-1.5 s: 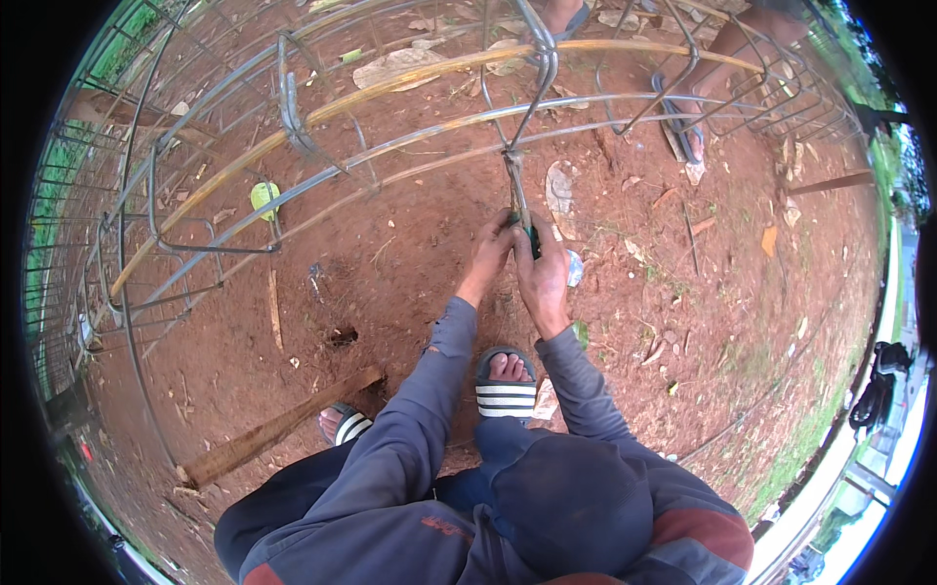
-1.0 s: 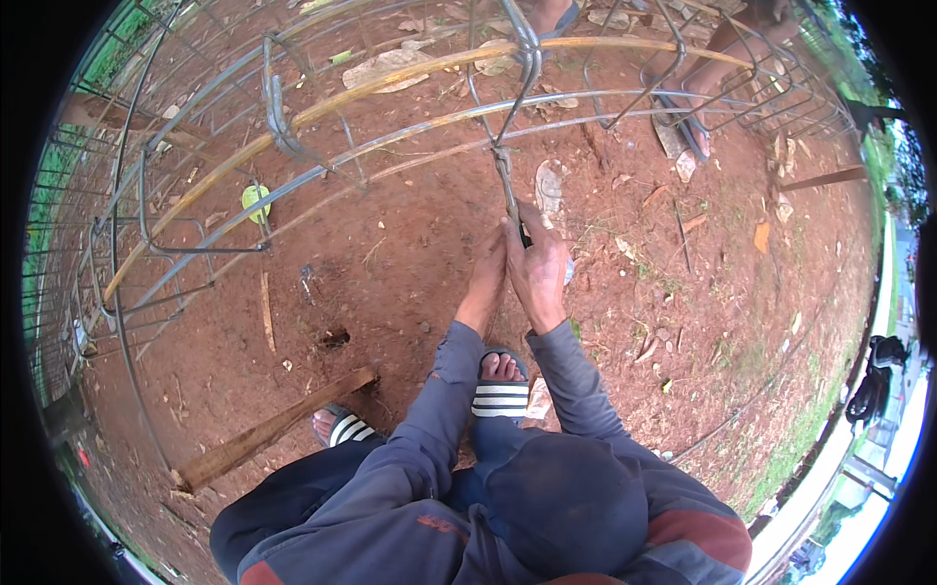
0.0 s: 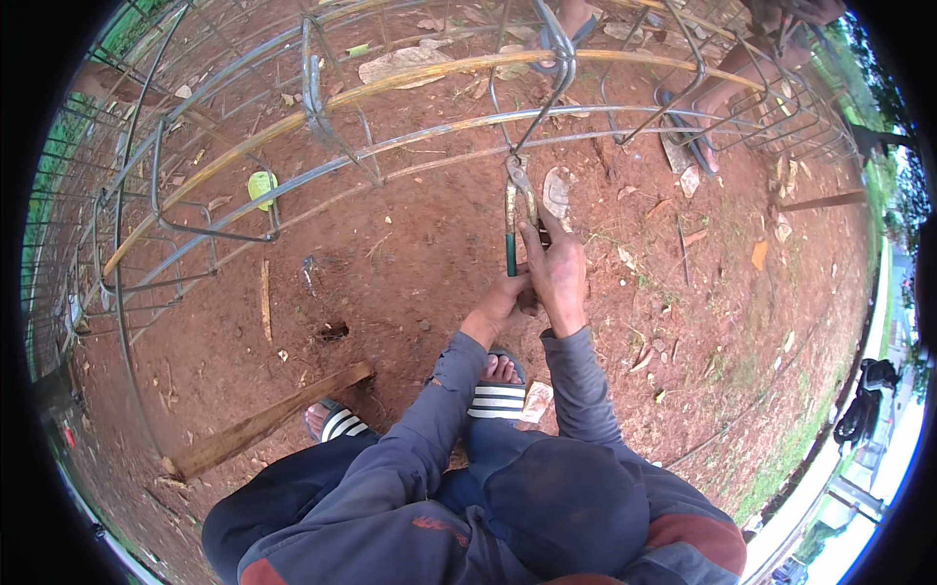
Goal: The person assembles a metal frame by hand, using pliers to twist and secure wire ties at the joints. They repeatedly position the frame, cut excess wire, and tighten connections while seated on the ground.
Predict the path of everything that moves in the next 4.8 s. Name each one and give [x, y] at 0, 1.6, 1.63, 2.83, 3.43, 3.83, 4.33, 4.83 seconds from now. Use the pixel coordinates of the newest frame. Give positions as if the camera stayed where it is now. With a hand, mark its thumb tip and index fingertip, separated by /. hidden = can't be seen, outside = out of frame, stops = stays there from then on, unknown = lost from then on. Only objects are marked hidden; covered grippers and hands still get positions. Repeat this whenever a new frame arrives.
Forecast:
green-handled pliers: [521, 216] [510, 248] [510, 244] [488, 227] [510, 248] [515, 227] [489, 220] [496, 262]
thin tie wire: hidden [572, 247] [578, 242] hidden hidden [473, 227] [530, 216] [582, 208]
left hand: [531, 270]/[541, 271] [536, 298]/[527, 317] [536, 297]/[526, 315] [501, 283]/[471, 285] [496, 295]/[549, 283] [534, 274]/[535, 293] [478, 274]/[454, 265] [500, 322]/[501, 323]
right hand: [524, 228]/[540, 206] [536, 208]/[526, 201] [550, 202]/[533, 198] [461, 200]/[472, 211] [516, 191]/[519, 225] [532, 204]/[490, 217] [481, 205]/[467, 218] [508, 215]/[504, 205]

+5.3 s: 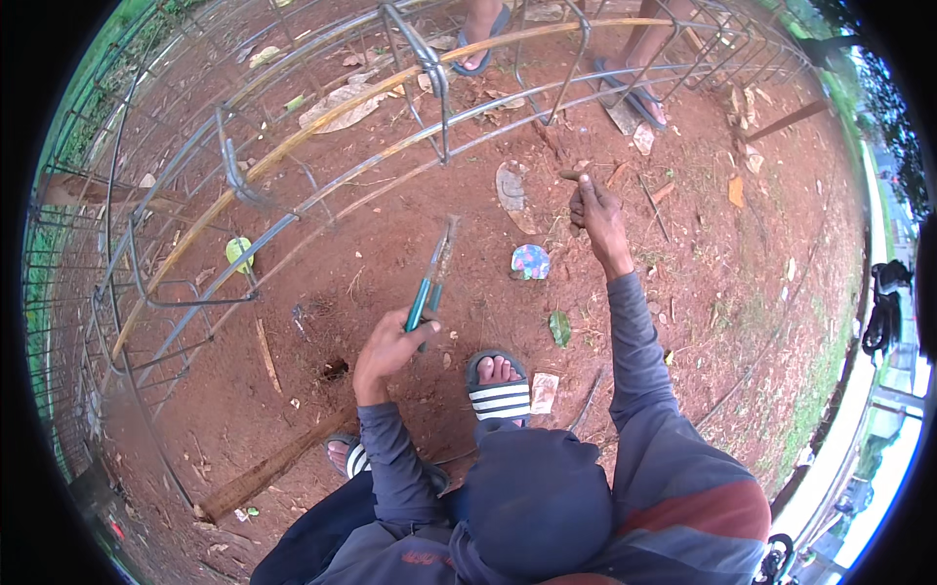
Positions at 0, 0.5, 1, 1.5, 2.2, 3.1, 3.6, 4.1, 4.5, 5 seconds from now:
thin tie wire: [577, 177] [510, 230] [435, 239] hidden hidden [532, 227] [564, 254] [565, 251] [568, 237] [543, 162]
left hand: [436, 326]/[437, 328] [513, 276]/[508, 266] [438, 285]/[441, 282] [400, 338]/[389, 331] [516, 312]/[490, 268] [540, 231]/[545, 225] [566, 261]/[574, 256] [569, 253]/[576, 256] [574, 237]/[581, 247] [546, 173]/[550, 166]
right hand: [578, 181]/[557, 183] [516, 216]/[492, 221] [442, 212]/[429, 227] [395, 231]/[389, 234] [495, 199]/[490, 203] [544, 179]/[532, 156] [546, 148]/[520, 90] [523, 154]/[507, 93] [533, 148]/[510, 83] [564, 120]/[554, 97]

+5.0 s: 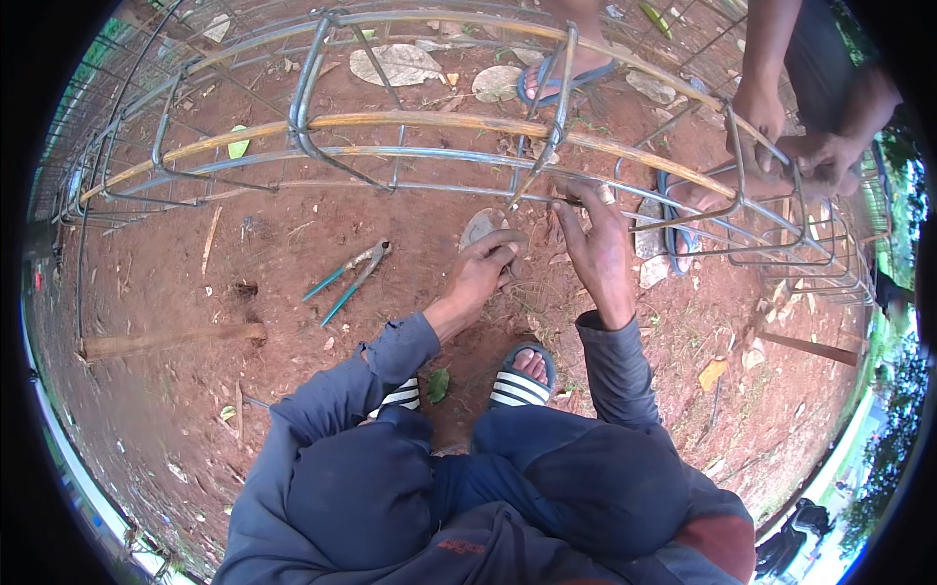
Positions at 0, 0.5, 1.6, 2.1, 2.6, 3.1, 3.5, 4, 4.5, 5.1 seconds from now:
thin tie wire: [518, 234] [514, 211] [484, 198] [491, 196] [498, 198] [499, 195] [509, 194] [493, 215] [504, 200] [501, 199]
left hand: [511, 246]/[524, 241] [515, 223]/[523, 220] [459, 213]/[470, 196] [471, 200]/[483, 184] [488, 181]/[492, 172] [490, 192]/[496, 174] [499, 187]/[499, 180] [474, 231]/[470, 215] [497, 207]/[505, 177] [494, 190]/[498, 182]
right hand: [554, 211]/[563, 180] [534, 202]/[535, 189] [515, 218]/[507, 182] [516, 223]/[504, 187] [514, 220]/[510, 193] [494, 210]/[536, 186] [500, 207]/[533, 183] [497, 213]/[522, 185] [502, 200]/[517, 181] [506, 220]/[517, 190]

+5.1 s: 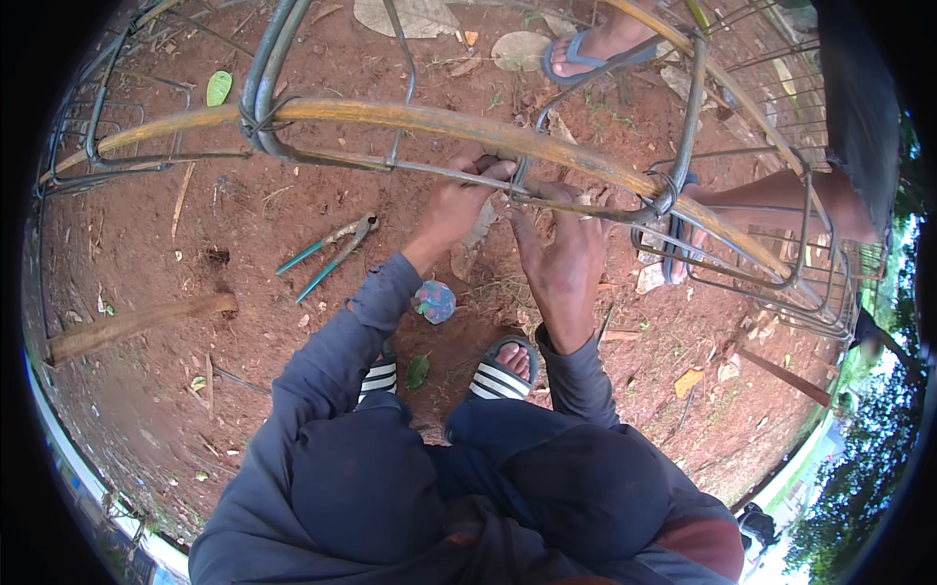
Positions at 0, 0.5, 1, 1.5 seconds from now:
thin tie wire: [515, 190] [518, 195] [521, 200] [536, 214]
left hand: [508, 177]/[512, 167] [518, 181]/[520, 170] [517, 200]/[520, 195] [514, 226]/[514, 213]
right hand: [518, 217]/[537, 187] [526, 213]/[538, 196] [529, 213]/[539, 198] [535, 228]/[549, 202]

